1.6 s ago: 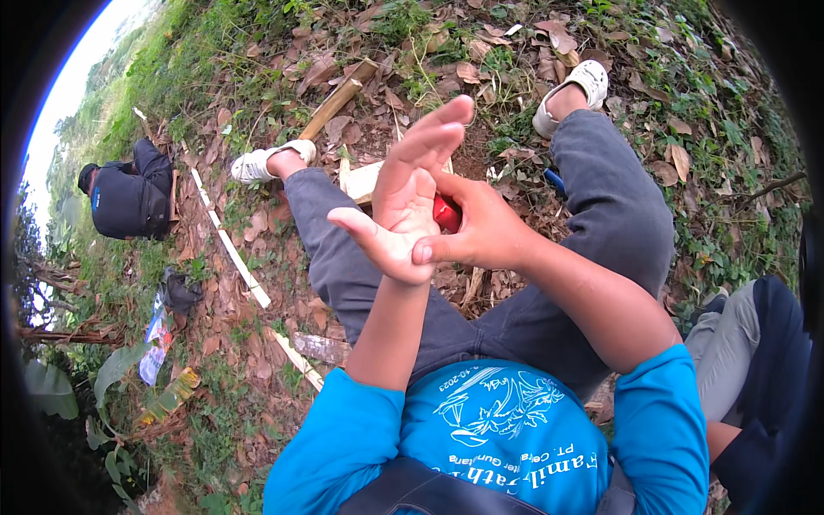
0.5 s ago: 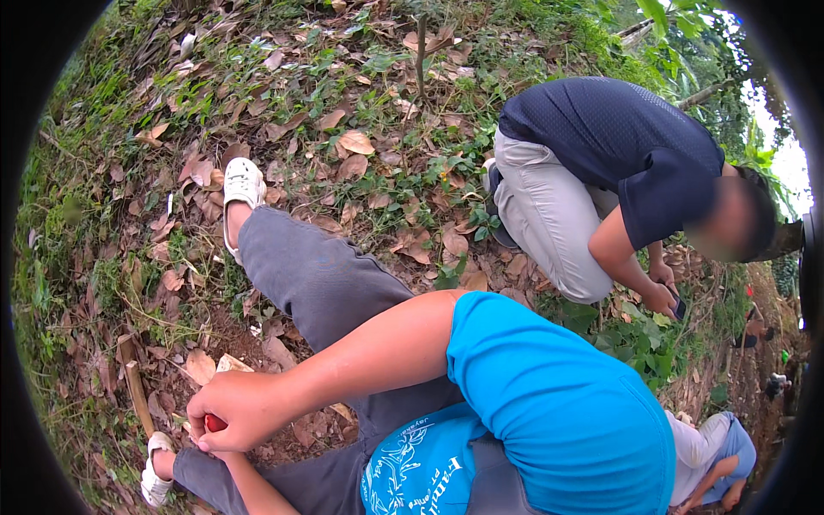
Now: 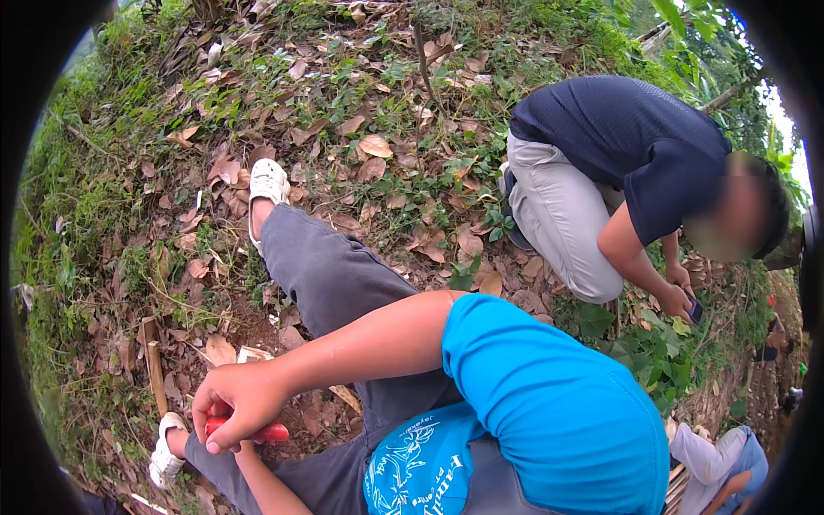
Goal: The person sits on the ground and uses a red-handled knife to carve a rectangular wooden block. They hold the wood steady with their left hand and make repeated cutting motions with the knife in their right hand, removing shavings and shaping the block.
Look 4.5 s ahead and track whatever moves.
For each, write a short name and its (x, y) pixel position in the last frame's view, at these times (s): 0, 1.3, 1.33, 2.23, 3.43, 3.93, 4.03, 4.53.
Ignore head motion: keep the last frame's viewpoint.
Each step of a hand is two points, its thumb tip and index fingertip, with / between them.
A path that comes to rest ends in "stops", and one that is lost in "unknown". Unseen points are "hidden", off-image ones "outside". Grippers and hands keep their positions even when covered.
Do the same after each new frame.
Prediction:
pale notched wooden block: (254, 358) (258, 404) (258, 404) (255, 405) (259, 402) (264, 399) stops
red-handled hand saw: (261, 433) (398, 179) (398, 176) hidden (359, 325) stops
blue-handled thin carving tool: hidden hidden hidden (329, 270) (244, 382) (224, 394) (222, 398) (223, 402)
left hand: (266, 428)/(229, 406) (290, 388)/(265, 402) (291, 388)/(266, 401) (293, 388)/(268, 400) (283, 377)/(269, 397) stops
right hand: (223, 451)/(215, 442) (392, 272)/(387, 254) (391, 271)/(386, 253) (395, 244)/(399, 237) (249, 367)/(244, 356) (221, 380)/(225, 367) (218, 383)/(223, 370) (219, 386)/(224, 373)

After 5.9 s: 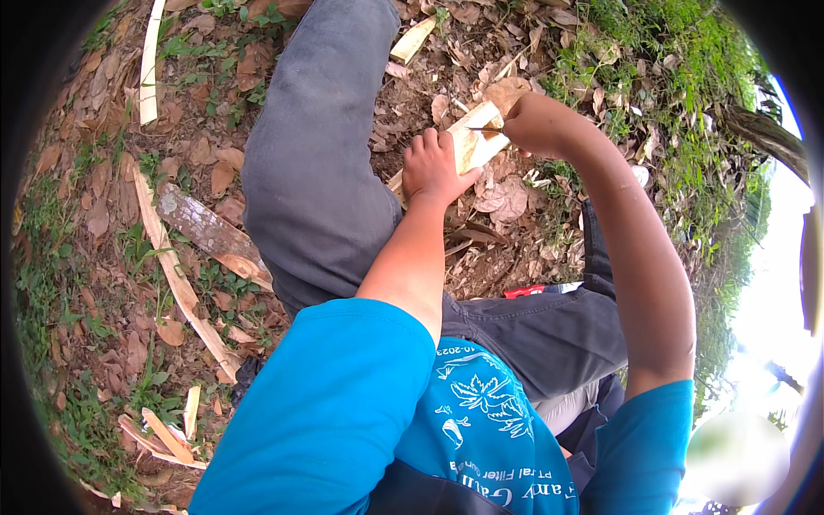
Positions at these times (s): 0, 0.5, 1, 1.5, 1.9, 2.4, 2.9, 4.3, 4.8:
blue-handled thin carving tool: (497, 130) (486, 179) (519, 148) (522, 136) (506, 119) (516, 115) (516, 113) (518, 139) (503, 135)
right hand: (514, 128)/(521, 143) (486, 204)/(494, 179) (540, 156)/(536, 138) (537, 132)/(530, 129) (518, 108)/(515, 109) (525, 100)/(522, 104) (527, 97)/(524, 103) (535, 147)/(529, 138) (521, 140)/(518, 136)

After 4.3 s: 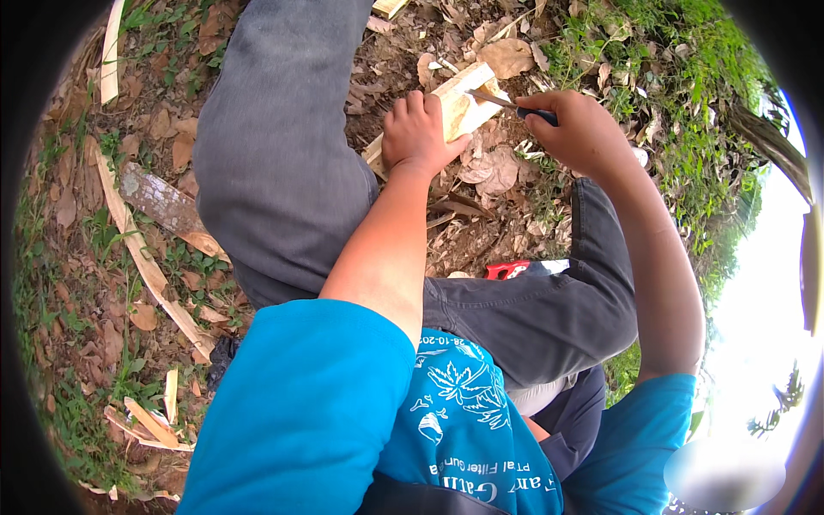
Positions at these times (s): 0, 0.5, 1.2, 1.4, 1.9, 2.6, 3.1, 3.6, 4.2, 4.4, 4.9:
pale notched wooden block: (448, 112) (444, 111) (435, 110) (429, 107) (444, 118) (459, 85) (452, 104) (477, 97) (471, 97) (479, 109) (480, 112)
red-handled hand saw: (525, 269) (525, 269) (525, 269) (525, 269) (525, 269) (526, 240) (589, 302) (663, 391) (545, 200) (521, 182) (508, 186)
blue-handled thin carving tool: (514, 107) (497, 101) (546, 153) (652, 234) (538, 278) (491, 268) hidden hidden hidden hidden hidden
left hand: (461, 136)/(427, 104) (459, 135)/(423, 102) (440, 140)/(401, 100) (424, 137)/(401, 92) (421, 158)/(405, 116) (472, 101)/(446, 85) (481, 117)/(457, 109) (510, 105)/(491, 103) (498, 123)/(457, 113) (469, 129)/(461, 124) (455, 131)/(455, 128)
right hand: (534, 118)/(526, 107) (517, 108)/(514, 104) (567, 175)/(561, 158) (652, 281)/(656, 255) (530, 286)/(533, 280) (474, 244)/(483, 238) (520, 284)/(520, 276) (639, 418)/(632, 410) (559, 258)/(537, 263) (540, 239)/(522, 248) (521, 243)/(506, 250)

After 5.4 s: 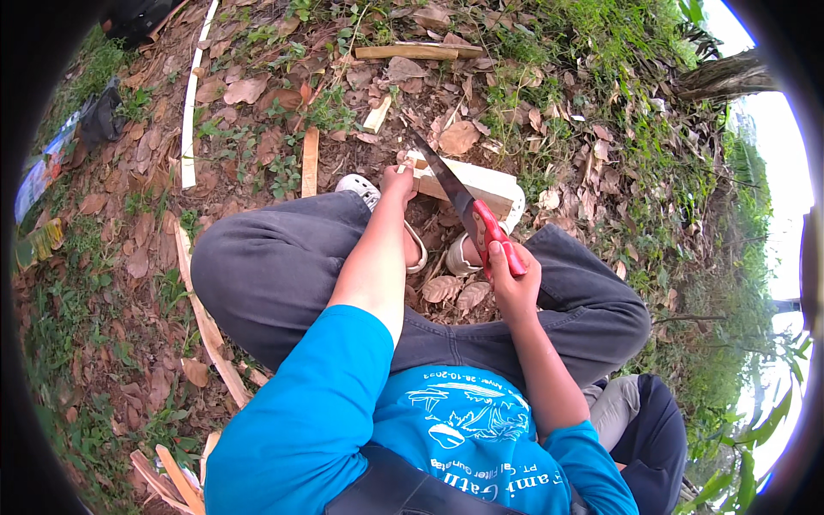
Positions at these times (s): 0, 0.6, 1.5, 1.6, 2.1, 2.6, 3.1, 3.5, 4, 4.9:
red-handled hand saw: (466, 206) (466, 216) (485, 193) (484, 192) (484, 189) (477, 195) (481, 206) (485, 195) (492, 184) (501, 221)
left hand: (413, 164)/(400, 166) (395, 168)/(392, 178) (407, 150)/(400, 152) (406, 152)/(396, 155) (412, 152)/(405, 155) (414, 154)/(405, 159) (416, 154)/(409, 158) (408, 154)/(402, 162) (409, 148)/(404, 166) (407, 157)/(406, 168)
right hand: (495, 245)/(489, 255) (497, 254)/(501, 269) (512, 232)/(515, 207) (509, 231)/(513, 205) (510, 226)/(514, 197) (504, 237)/(508, 215) (506, 255)/(513, 230) (510, 239)/(517, 214) (526, 222)/(526, 202) (537, 274)/(541, 248)

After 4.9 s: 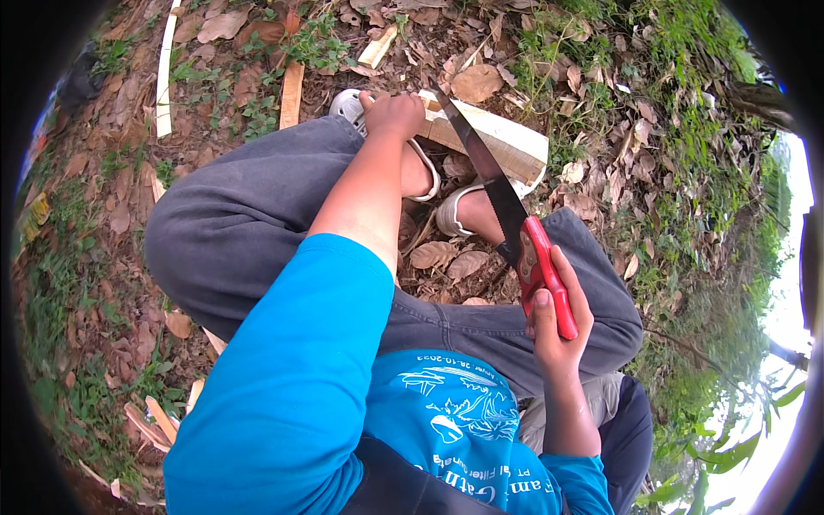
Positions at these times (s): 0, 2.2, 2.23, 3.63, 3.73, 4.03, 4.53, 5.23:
pale notched wooden block: (479, 133) (496, 127) (481, 119) (393, 93) (375, 88) (391, 84) (386, 83) (382, 89)
red-handled hand saw: (509, 206) (630, 197) (636, 202) (649, 244) (630, 227) (574, 202) (511, 197) (533, 205)
left hand: (409, 99)/(407, 109) (516, 142)/(481, 122) (508, 156)/(464, 130) (357, 81)/(375, 72) (347, 71)/(360, 67) (391, 112)/(374, 62) (396, 82)/(372, 50) (384, 72)/(383, 60)
right hand: (539, 287)/(551, 251) (640, 268)/(644, 237) (647, 273)/(652, 242) (615, 340)/(638, 278) (603, 336)/(623, 271) (570, 297)/(584, 244) (516, 286)/(528, 236) (529, 285)/(543, 238)

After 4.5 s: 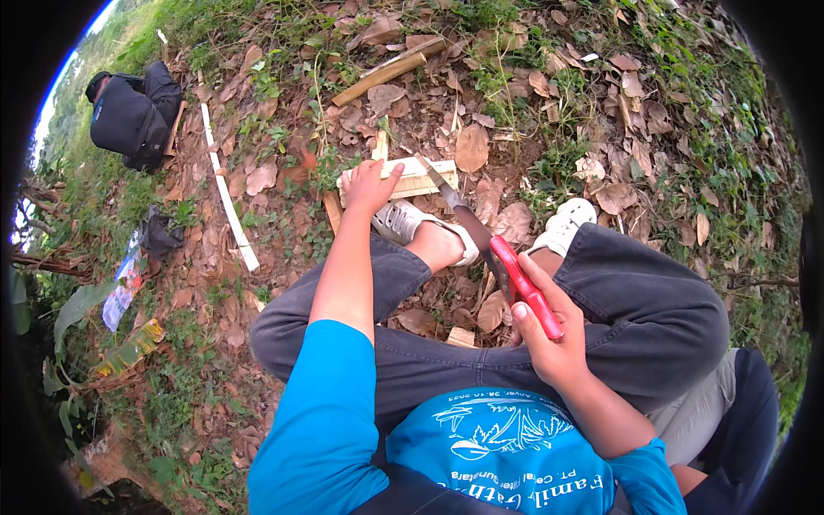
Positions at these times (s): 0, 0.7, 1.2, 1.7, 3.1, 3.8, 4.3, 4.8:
pale notched wooden block: (402, 179) (402, 184) (412, 168) (421, 178) (489, 195) (491, 183) (500, 188) (499, 185)
red-handled hand saw: (483, 238) (500, 236) (525, 237) (511, 231) (559, 269) (545, 224) (541, 212) (557, 240)
left hand: (406, 176)/(379, 157) (395, 171)/(391, 161) (397, 160)/(388, 147) (419, 149)/(416, 153) (466, 209)/(485, 165) (488, 167)/(473, 145) (483, 160)/(478, 161) (481, 153)/(478, 158)
right hand: (514, 310)/(520, 262) (525, 305)/(531, 258) (540, 305)/(548, 259) (536, 298)/(539, 258) (575, 342)/(589, 296) (570, 289)/(579, 247) (566, 266)/(574, 227) (587, 317)/(595, 274)

